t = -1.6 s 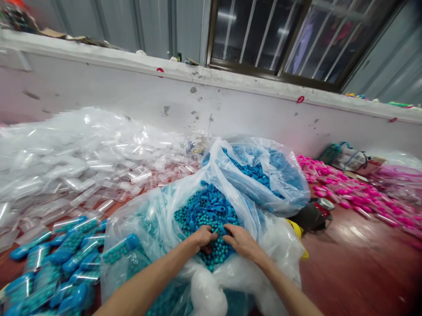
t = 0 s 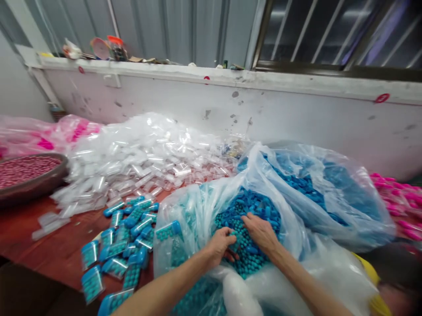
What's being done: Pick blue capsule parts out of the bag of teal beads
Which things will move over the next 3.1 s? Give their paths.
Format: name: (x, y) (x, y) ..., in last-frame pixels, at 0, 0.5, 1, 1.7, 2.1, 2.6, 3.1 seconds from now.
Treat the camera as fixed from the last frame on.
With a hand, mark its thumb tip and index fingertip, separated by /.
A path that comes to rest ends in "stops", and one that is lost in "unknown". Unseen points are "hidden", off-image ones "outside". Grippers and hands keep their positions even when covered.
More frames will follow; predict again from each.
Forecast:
clear plastic bead container: (235, 241) (235, 240) (241, 242) (241, 247) (242, 247) (243, 253) (161, 212)
blue plastic cap: hidden (249, 226) (244, 233) (242, 237) (244, 236) (240, 238) (167, 204)
left hand: (240, 239)/(236, 237) (242, 237)/(240, 236) (248, 239)/(245, 234) (245, 239)/(241, 231) (245, 242)/(243, 233) (247, 245)/(248, 240) (171, 207)/(168, 195)
right hand: (246, 223)/(242, 226) (249, 233)/(242, 225) (254, 240)/(245, 235) (254, 244)/(249, 234) (245, 250)/(241, 227) (233, 265)/(240, 230) (240, 251)/(236, 231)

